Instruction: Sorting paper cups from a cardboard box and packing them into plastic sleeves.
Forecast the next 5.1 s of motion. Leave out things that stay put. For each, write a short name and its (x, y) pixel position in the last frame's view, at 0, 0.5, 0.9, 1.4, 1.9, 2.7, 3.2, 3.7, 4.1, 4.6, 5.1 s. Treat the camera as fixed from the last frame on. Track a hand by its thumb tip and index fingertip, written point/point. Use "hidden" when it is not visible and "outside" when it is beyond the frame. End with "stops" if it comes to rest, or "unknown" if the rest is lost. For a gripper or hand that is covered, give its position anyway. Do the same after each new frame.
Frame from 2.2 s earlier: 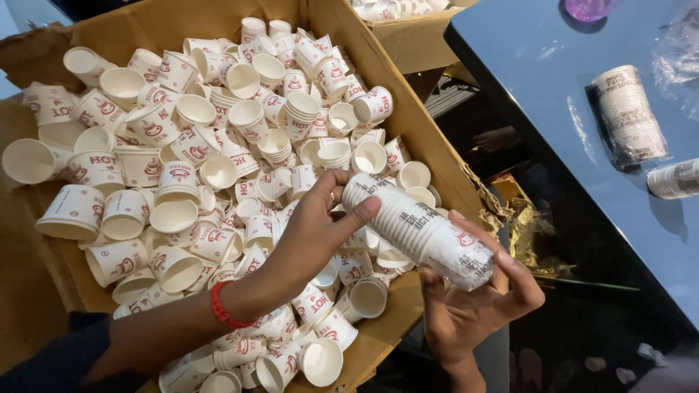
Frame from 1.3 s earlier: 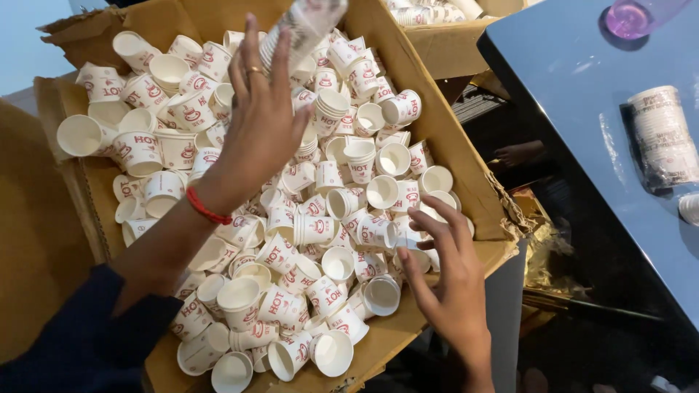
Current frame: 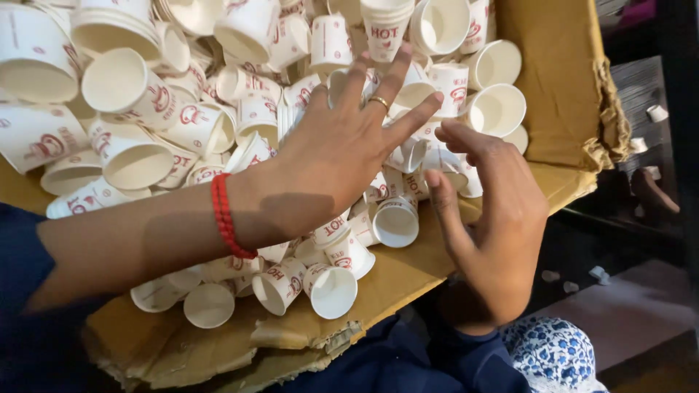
tall stack of paper cups: hidden hidden (340, 46) (425, 79) (468, 104) (472, 115) (474, 110) (445, 168) (448, 150) (450, 150) (467, 148)
white paper cup with red print: hidden (420, 80) (412, 91) (511, 26) (596, 32) (598, 47) (597, 24) (560, 93) (561, 99) (562, 88) (587, 92)
white paper cup with red print: hidden (404, 154) (404, 154) (455, 142) (557, 158) (567, 156) (576, 168) (555, 198) (559, 183) (562, 189) (606, 193)
left hand: (360, 145)/(433, 87) (367, 144)/(402, 93) (358, 128)/(388, 92) (424, 110)/(461, 52) (487, 154)/(508, 63) (490, 176)/(496, 68) (499, 162)/(496, 58) (479, 226)/(486, 121) (469, 207)/(494, 90) (430, 180)/(491, 89) (455, 192)/(522, 85)
right hand: (431, 170)/(451, 126) (422, 171)/(453, 81) (419, 187)/(449, 135) (441, 188)/(477, 123) (503, 181)/(549, 101) (526, 177)/(595, 74) (488, 184)/(574, 102) (497, 190)/(548, 145) (509, 193)/(554, 130) (509, 191)/(561, 112) (589, 199)/(586, 127)

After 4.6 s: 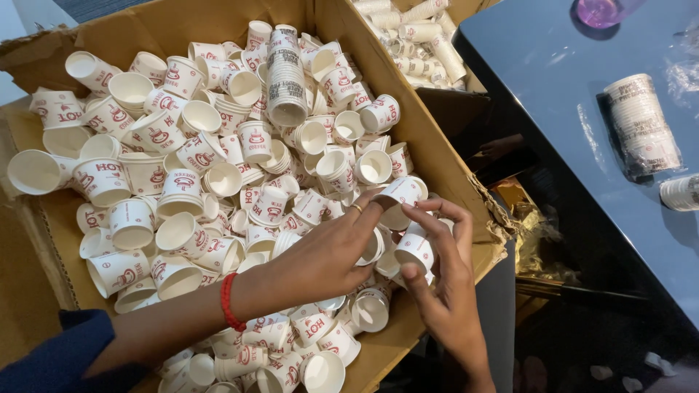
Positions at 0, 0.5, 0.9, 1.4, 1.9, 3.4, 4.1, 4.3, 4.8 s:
tall stack of paper cups: (371, 246) (376, 242) (384, 251) (382, 256) (380, 262) (376, 277) (358, 240) (343, 216) (339, 206)
white paper cup with red print: (400, 200) (403, 200) (408, 197) (401, 187) (401, 178) (414, 229) hidden hidden hidden
white paper cup with red print: (416, 250) (431, 246) (425, 252) (412, 247) (404, 240) hidden hidden hidden hidden
left hand: (368, 268)/(380, 206) (380, 271)/(391, 201) (382, 285)/(394, 197) (387, 287)/(394, 204) (386, 283)/(393, 189) (376, 292)/(399, 241) (371, 257)/(367, 213) (357, 236)/(351, 199) (327, 236)/(345, 185)
right hand: (397, 259)/(406, 211) (432, 252)/(421, 215) (391, 264)/(436, 230) (376, 261)/(413, 222) (394, 250)/(399, 206) (411, 251)/(412, 229) (388, 247)/(392, 206) (377, 227)/(363, 170) (363, 216)/(361, 172)

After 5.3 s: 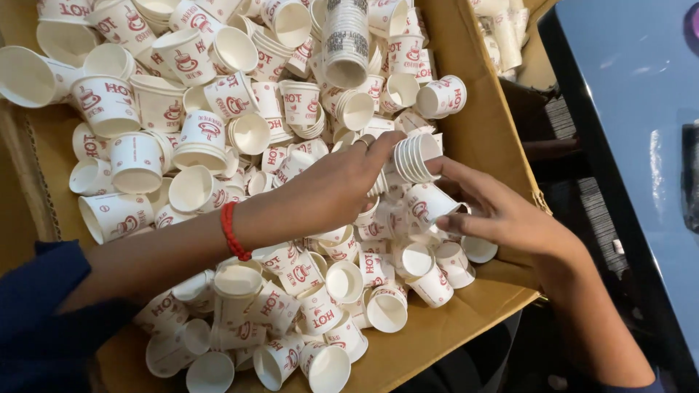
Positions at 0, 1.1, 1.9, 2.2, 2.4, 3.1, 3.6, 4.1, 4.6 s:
tall stack of paper cups: (377, 182) (439, 270) (396, 298) (402, 295) (408, 267) (408, 231) (405, 189) (413, 200) (409, 208)
left hand: (369, 204)/(398, 134) (404, 269)/(499, 285) (370, 313)/(413, 293) (377, 312)/(414, 294) (389, 289)/(411, 256) (412, 256)/(439, 181) (423, 217)/(433, 150) (424, 224)/(437, 152) (400, 239)/(431, 158)
right hand: (452, 224)/(425, 167) (456, 263)/(424, 184) (409, 253)/(392, 203) (415, 248)/(408, 208) (438, 234)/(452, 199) (440, 227)/(437, 203) (467, 217)/(462, 194) (400, 224)/(398, 211) (438, 204)/(443, 185)

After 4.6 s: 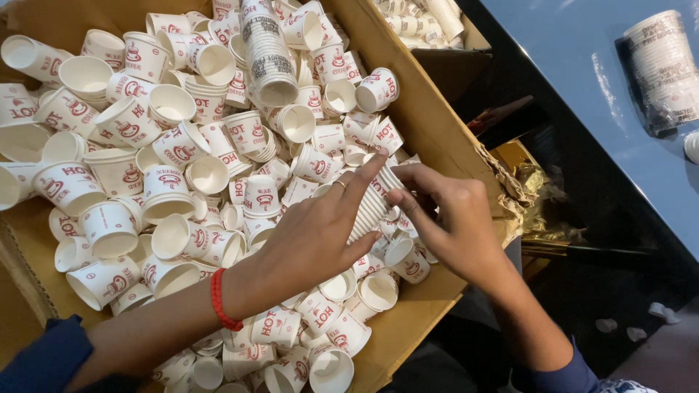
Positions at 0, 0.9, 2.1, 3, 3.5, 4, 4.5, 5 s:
tall stack of paper cups: (371, 204) (360, 205) (374, 177) (372, 289) (352, 289) (360, 289) (362, 292) (367, 296)
left hand: (375, 235)/(375, 152) (381, 199)/(380, 157) (399, 207)/(371, 110) (400, 307)/(357, 230) (377, 304)/(333, 235) (382, 303)/(346, 232) (383, 310)/(351, 238) (385, 313)/(358, 238)
right hand: (395, 192)/(396, 172) (381, 204)/(362, 190) (409, 149)/(398, 141) (396, 221)/(377, 206) (383, 237)/(368, 204) (386, 234)/(375, 197) (385, 233)/(376, 192) (384, 234)/(374, 190)

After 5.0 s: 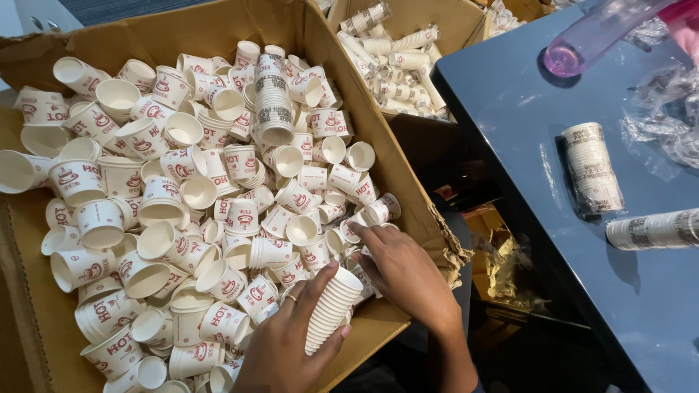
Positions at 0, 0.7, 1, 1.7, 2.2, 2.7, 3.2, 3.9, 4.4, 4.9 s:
tall stack of paper cups: (332, 310) (335, 313) (337, 315) (338, 315) (339, 314) (342, 316) (343, 318) (336, 306) (309, 324) (318, 365)
left hand: (345, 328)/(332, 260) (346, 333)/(335, 266) (348, 333)/(337, 266) (350, 334)/(338, 267) (350, 334)/(341, 267) (353, 334)/(344, 268) (354, 337)/(347, 271) (354, 326)/(334, 256) (335, 349)/(298, 271) outside/(317, 315)
right hand: (355, 261)/(352, 223) (357, 259)/(355, 223) (358, 258)/(356, 224) (360, 258)/(357, 222) (359, 261)/(357, 223) (359, 263)/(359, 227) (361, 252)/(363, 221) (355, 261)/(360, 233) (304, 325)/(296, 294) (322, 323)/(304, 280)

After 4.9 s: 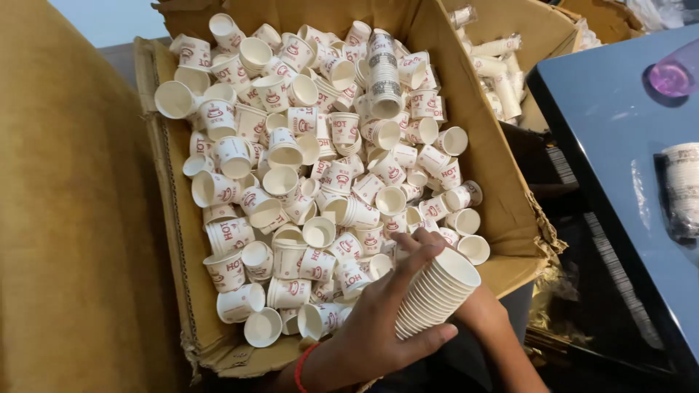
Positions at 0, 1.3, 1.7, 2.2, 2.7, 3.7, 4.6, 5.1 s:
tall stack of paper cups: (434, 295) (384, 291) (343, 279) (347, 269) (372, 282) (398, 304) (367, 280) (390, 298)
empty clear plastic sleeve: hidden (397, 188) (397, 188) (406, 191) (427, 205) (438, 221) (421, 219) (379, 209)
left hand: (451, 339)/(438, 251) (393, 284)/(367, 204) (346, 268)/(317, 200) (351, 260)/(321, 192) (387, 272)/(372, 203) (417, 309)/(415, 234) (379, 275)/(362, 212) (403, 313)/(411, 242)
right hand: (407, 277)/(397, 235) (414, 232)/(420, 210) (395, 221)/(394, 178) (440, 208)/(446, 197) (439, 240)/(445, 208) (480, 208)/(498, 182) (447, 242)/(459, 240) (426, 269)/(430, 233)

